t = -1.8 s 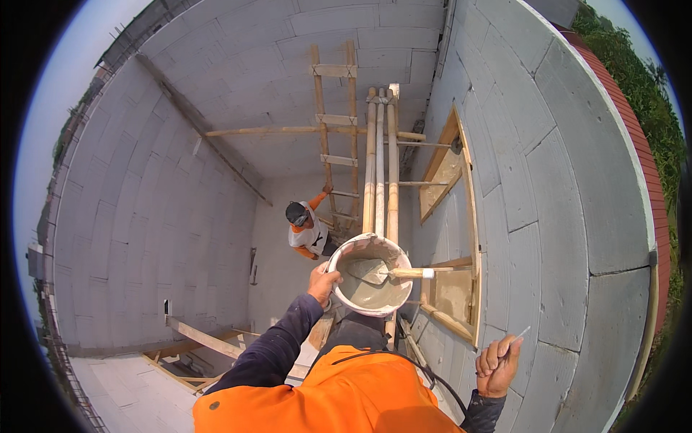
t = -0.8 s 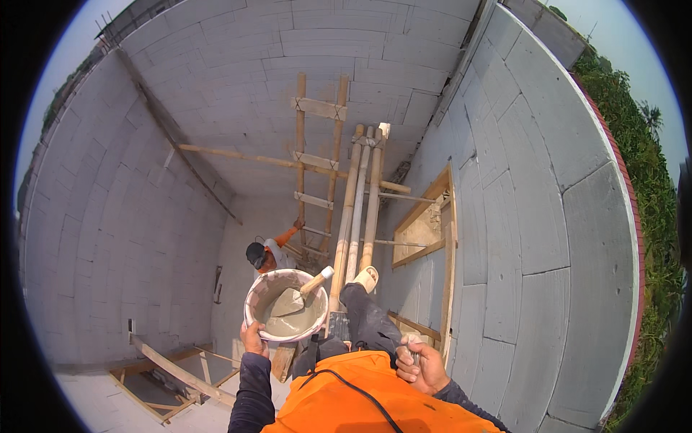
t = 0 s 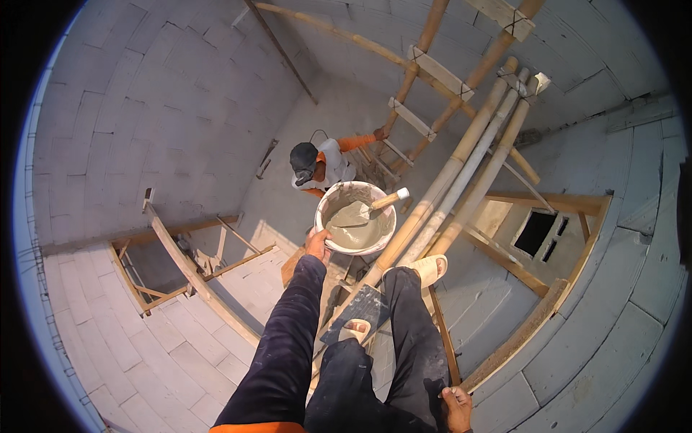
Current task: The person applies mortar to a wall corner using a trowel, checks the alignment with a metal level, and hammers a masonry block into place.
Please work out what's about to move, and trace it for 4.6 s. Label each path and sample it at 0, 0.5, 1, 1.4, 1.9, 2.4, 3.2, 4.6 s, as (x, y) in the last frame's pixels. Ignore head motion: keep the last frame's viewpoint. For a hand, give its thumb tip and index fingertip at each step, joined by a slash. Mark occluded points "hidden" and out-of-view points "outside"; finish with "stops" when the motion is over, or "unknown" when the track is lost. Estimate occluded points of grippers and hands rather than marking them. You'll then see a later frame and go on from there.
white mortar bucket: (356, 218) (363, 245) (357, 256) (341, 237) (332, 229) (348, 223) hidden hidden
wooden-handled trowel: (368, 209) (384, 236) (379, 247) (358, 230) (346, 224) (353, 209) hidden hidden
left hand: (326, 234)/(325, 222) (336, 253)/(338, 244) (330, 259)/(333, 261) (348, 241)/(349, 240) (329, 234)/(330, 232) (347, 254)/(348, 251) (415, 178)/(414, 179) unknown
right hand: (449, 389)/(443, 393) (413, 245)/(408, 251) (394, 264)/(396, 263) (420, 295)/(415, 298) (453, 340)/(439, 347) (456, 336)/(447, 338) (552, 372)/(540, 375) unknown

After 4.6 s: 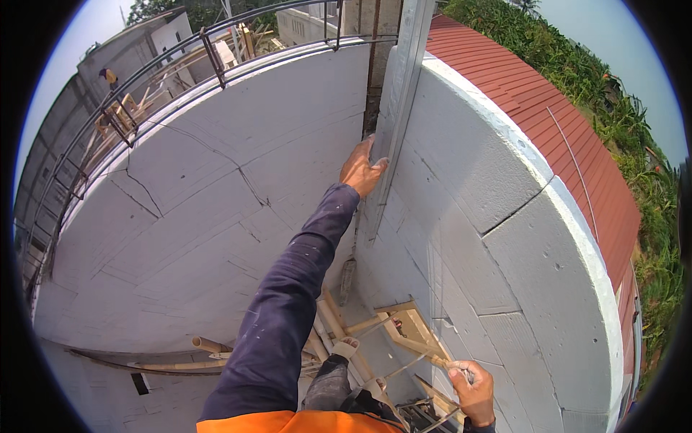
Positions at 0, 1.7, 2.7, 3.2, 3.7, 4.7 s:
right hand: (452, 373)/(451, 372) (545, 305)/(538, 286) unknown

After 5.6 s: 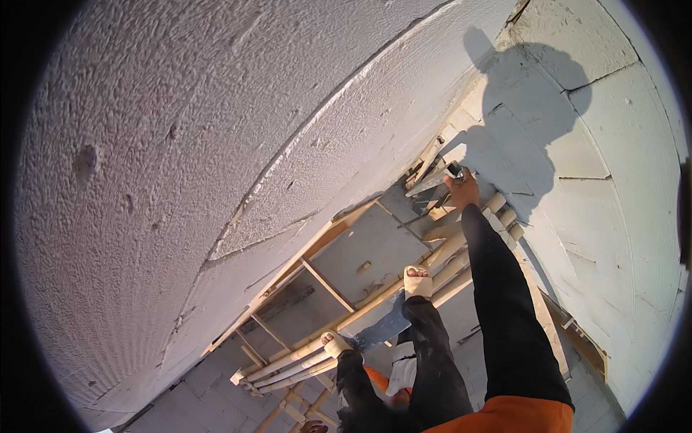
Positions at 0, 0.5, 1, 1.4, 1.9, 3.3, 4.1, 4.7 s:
long metal straightedge: (432, 180) (421, 164) hidden hidden hidden hidden hidden hidden
left hand: (326, 429)/(327, 427) (321, 412)/(323, 409) (305, 409)/(304, 401) (284, 426)/(289, 421) outside (170, 412)/(170, 408) (162, 387)/(165, 384) (162, 388)/(165, 384)
right hand: (444, 177)/(458, 167) (456, 181)/(467, 173) (466, 311)/(462, 318) (336, 343)/(347, 348) (234, 381)/(244, 383) (220, 402)/(226, 399) (171, 408)/(171, 401) (119, 425)/(111, 418)

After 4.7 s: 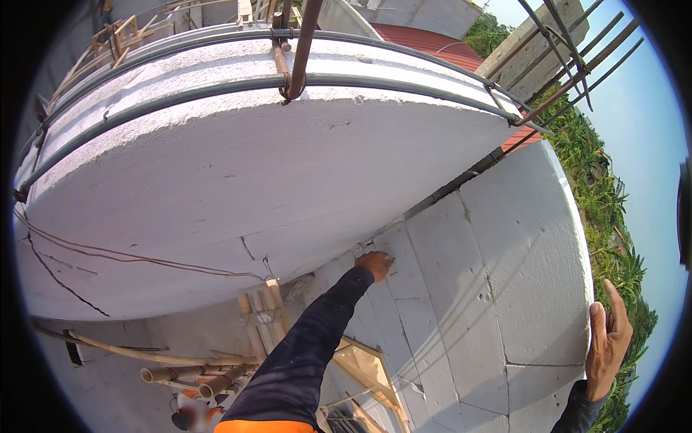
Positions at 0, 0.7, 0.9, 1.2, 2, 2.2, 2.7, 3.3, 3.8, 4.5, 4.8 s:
bunch of steel nails: hidden hidden (601, 294) (600, 285) (596, 289) (595, 289) (598, 290) (470, 360) (377, 381) hidden hidden
steel nail: hidden hidden hidden hidden hidden hidden hidden (363, 306) (368, 373) hidden hidden
left hand: (391, 261)/(386, 261) (387, 264)/(383, 263) (365, 277)/(362, 274) (346, 282)/(348, 283) (391, 272)/(384, 273) (391, 273)/(386, 274) (390, 275)/(383, 276) (374, 308)/(367, 309) (367, 365)/(353, 380) (376, 396)/(375, 377) (377, 412)/(369, 385)
right hand: (597, 301)/(608, 285) (586, 284)/(591, 269) (589, 284)/(594, 272) (586, 273)/(587, 264) (584, 281)/(589, 268) (583, 281)/(590, 270) (585, 280)/(589, 270) (591, 277)/(604, 260) (372, 385)/(373, 377) (365, 406)/(354, 405) (360, 419)/(353, 418)

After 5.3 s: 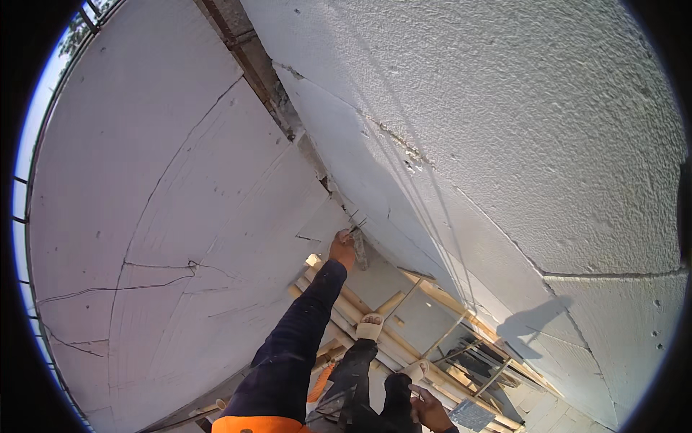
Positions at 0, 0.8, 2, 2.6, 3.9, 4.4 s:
bunch of steel nails: hidden hidden (405, 331) hidden (425, 379) (425, 383)
steel nail: (358, 224) (361, 211) (393, 329) hidden hidden hidden
left hand: (352, 239)/(349, 230) (356, 212)/(355, 217) (388, 333)/(384, 330) (367, 220)/(363, 223) (364, 220)/(361, 223) (362, 222)/(357, 225)
right hand: (411, 398)/(409, 389) (418, 421)/(414, 416) (393, 331)/(392, 340) (394, 366)/(388, 370) (415, 364)/(409, 366) (416, 369)/(413, 372)

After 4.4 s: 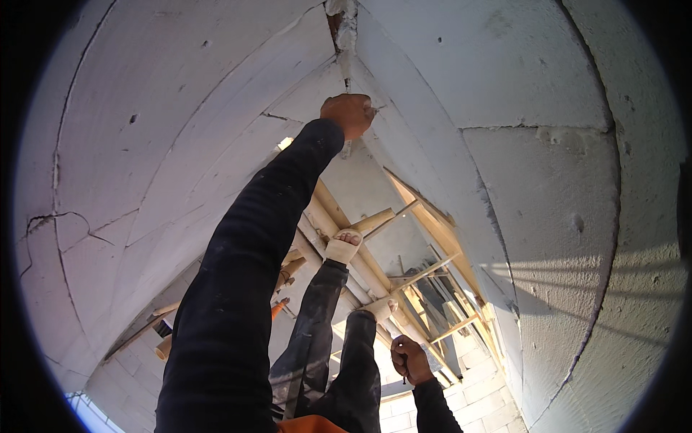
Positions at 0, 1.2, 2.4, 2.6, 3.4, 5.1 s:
bunch of steel nails: (404, 369) hidden (409, 401) (417, 423) hidden hidden
steel nail: (378, 107) (377, 111) (419, 376) outside hidden hidden
left hand: (372, 114)/(362, 116) (372, 119)/(368, 121) (397, 400)/(385, 385) (408, 432)/(393, 416) unknown
right hand: (397, 347)/(392, 349) (372, 334)/(364, 338) (408, 386)/(403, 387) (422, 421)/(416, 417) outside unknown

